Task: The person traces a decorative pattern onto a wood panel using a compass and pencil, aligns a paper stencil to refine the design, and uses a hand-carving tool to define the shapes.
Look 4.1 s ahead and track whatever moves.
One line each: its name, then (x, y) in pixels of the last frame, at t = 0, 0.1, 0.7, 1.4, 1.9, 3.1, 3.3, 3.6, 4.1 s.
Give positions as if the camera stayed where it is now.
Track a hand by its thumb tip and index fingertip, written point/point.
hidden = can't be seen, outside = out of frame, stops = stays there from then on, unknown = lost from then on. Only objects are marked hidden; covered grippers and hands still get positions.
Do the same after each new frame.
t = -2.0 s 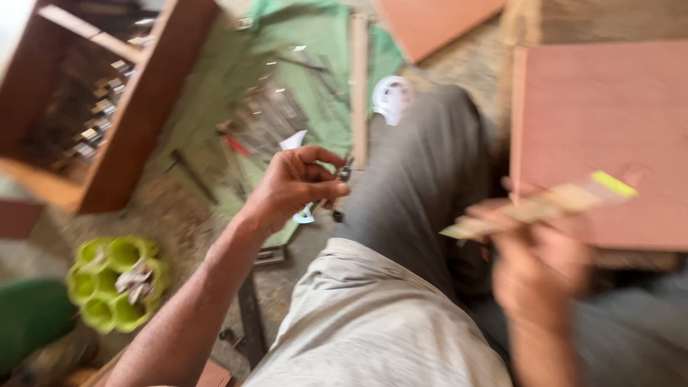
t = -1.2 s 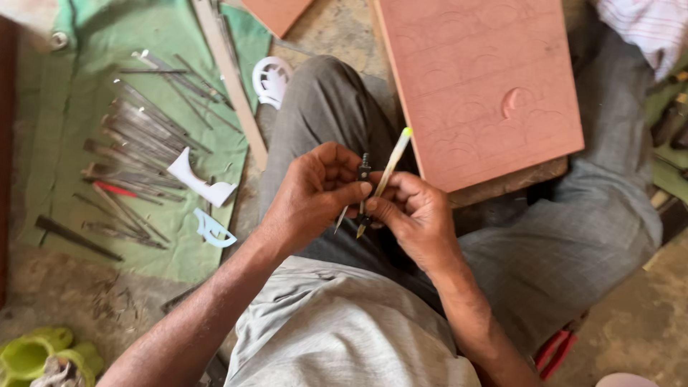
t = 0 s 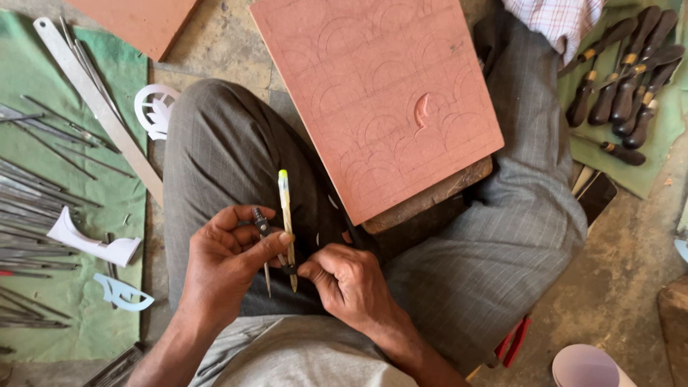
metal drawing compass: (271, 247) (268, 249) (276, 241) (294, 255) (374, 271) (567, 97) (556, 91) (547, 86) (543, 85)
yellow pen with neon end: (287, 226) (286, 225) (291, 220) (314, 236) (409, 274) (611, 73) (587, 69) (575, 67) (571, 66)
left hand: (284, 236)/(274, 216) (282, 233)/(272, 212) (284, 230)/(274, 209) (302, 252)/(301, 221) (374, 263)/(379, 244) (325, 249)/(327, 248) (321, 251)/(319, 247) (308, 256)/(317, 256) (303, 261)/(307, 256)
right hand: (301, 266)/(310, 269) (306, 265)/(308, 266) (310, 253)/(312, 254) (328, 268)/(326, 283) (383, 273)/(369, 254) (549, 97)/(557, 94) (536, 90)/(543, 86) (528, 84)/(534, 81) (525, 84)/(529, 81)

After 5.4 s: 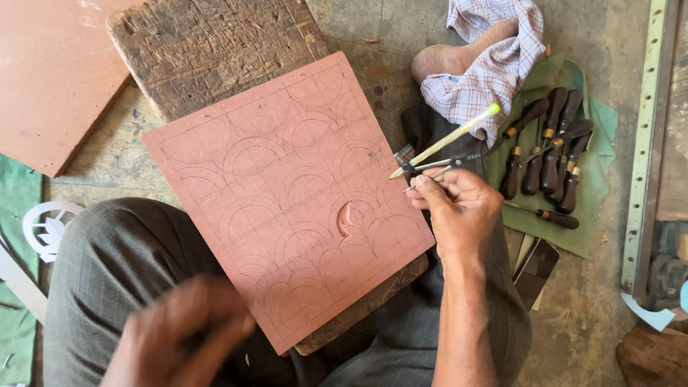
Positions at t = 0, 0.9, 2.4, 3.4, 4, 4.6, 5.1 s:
metal drawing compass: (433, 170) (418, 267) (400, 267) (357, 268) (355, 275) stops
yellow pen with neon end: (447, 140) (442, 247) (419, 244) (354, 265) (350, 285) (369, 269) (362, 284)
left hand: (244, 323)/(236, 313) outside outside outside outside stops
right hand: (422, 176)/(424, 175) (400, 266)/(402, 263) (382, 269)/(384, 267) (356, 266)/(352, 266) (362, 266)/(349, 268) (361, 268)/(355, 266) (363, 268)/(352, 272)

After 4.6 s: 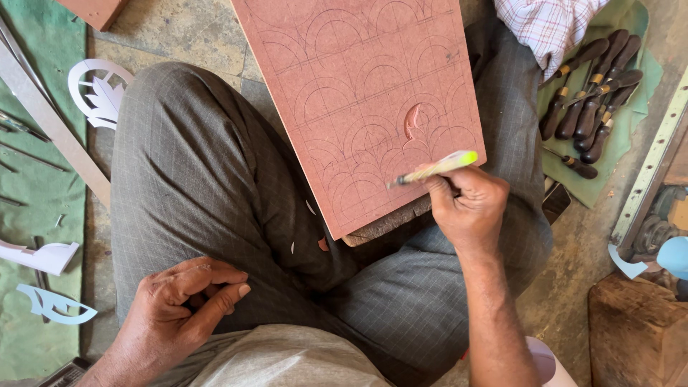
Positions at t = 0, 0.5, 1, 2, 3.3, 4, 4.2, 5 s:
metal drawing compass: (425, 176) (423, 174) (437, 161) (432, 164) (418, 184) (447, 178) (446, 181) (415, 163)
yellow pen with neon end: (436, 169) (423, 184) (445, 145) (435, 155) (421, 199) (472, 157) (475, 164) (417, 138)
left hand: (240, 292)/(241, 278) (239, 293)/(240, 280) (239, 297)/(239, 280) (242, 295)/(239, 280) (240, 293)/(236, 279) (337, 279)/(335, 263) (444, 239)/(432, 210) (423, 175)/(414, 179)
right hand: (427, 168)/(424, 164) (426, 169)/(417, 171) (421, 172)/(422, 174) (419, 168)/(416, 169) (416, 174)/(409, 170) (420, 178)/(423, 176) (421, 181)/(417, 182) (430, 182)/(437, 178)

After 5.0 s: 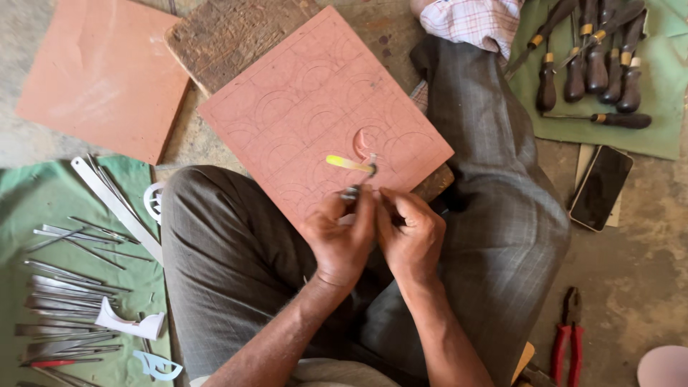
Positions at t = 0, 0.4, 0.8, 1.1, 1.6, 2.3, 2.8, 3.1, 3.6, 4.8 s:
metal drawing compass: (358, 185) (326, 180) (330, 159) (347, 137) (337, 142) (355, 147) (361, 168) (400, 220) (437, 295) (458, 135)
yellow pen with neon end: (350, 164) (306, 165) (316, 136) (345, 106) (332, 114) (362, 124) (375, 147) (418, 196) (475, 288) (474, 115)
left hand: (367, 192)/(365, 198) (337, 180)/(341, 182) (338, 156)/(341, 166) (352, 142)/(348, 145) (348, 147)/(346, 155) (359, 161)/(354, 166) (358, 176)/(355, 174) (390, 231)/(398, 224) (417, 302)/(427, 307) unknown
right hand: (378, 196)/(384, 191) (421, 201)/(429, 193) (433, 204)/(436, 196) (433, 207)/(437, 197) (432, 210)/(437, 199) (422, 214)/(427, 203) (433, 212)/(440, 200) (463, 225)/(450, 200) (444, 297)/(432, 285) (449, 136)/(454, 131)

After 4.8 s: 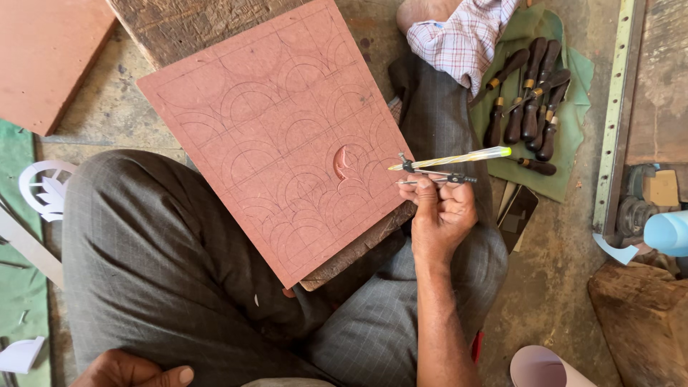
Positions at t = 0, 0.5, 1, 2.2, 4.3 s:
metal drawing compass: (434, 176) (429, 180) (428, 173) (404, 171) (414, 189)
yellow pen with neon end: (453, 159) (447, 165) (443, 150) (406, 161) (442, 176)
right hand: (426, 176)/(430, 171) (420, 178)/(426, 173) (416, 176)/(418, 174) (398, 175)/(397, 173) (395, 184)/(392, 188)

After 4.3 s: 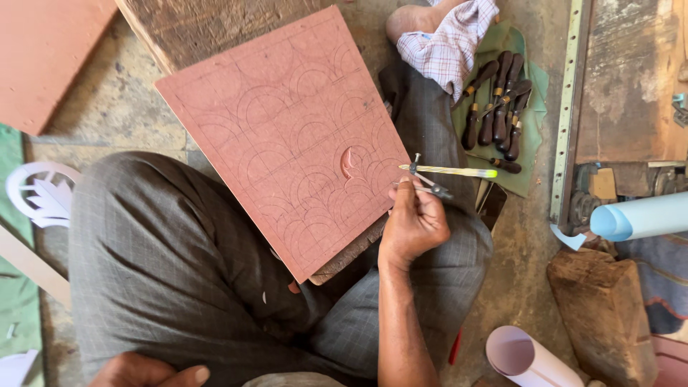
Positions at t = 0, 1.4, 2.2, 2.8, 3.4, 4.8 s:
metal drawing compass: (426, 184) (394, 154) (410, 140) (403, 141) (417, 263) (325, 301)
yellow pen with neon end: (451, 171) (395, 129) (431, 122) (415, 114) (433, 247) (314, 288)
left hand: (197, 373)/outside (397, 161)/(390, 170) (404, 154)/(401, 147) (402, 157)/(398, 152) (405, 298)/(399, 284) (203, 323)/(181, 330)
right hand: (408, 180)/(405, 184) (412, 201)/(424, 195) (446, 213)/(455, 209) (439, 215)/(447, 209) (413, 267)/(410, 264) (330, 309)/(327, 312)

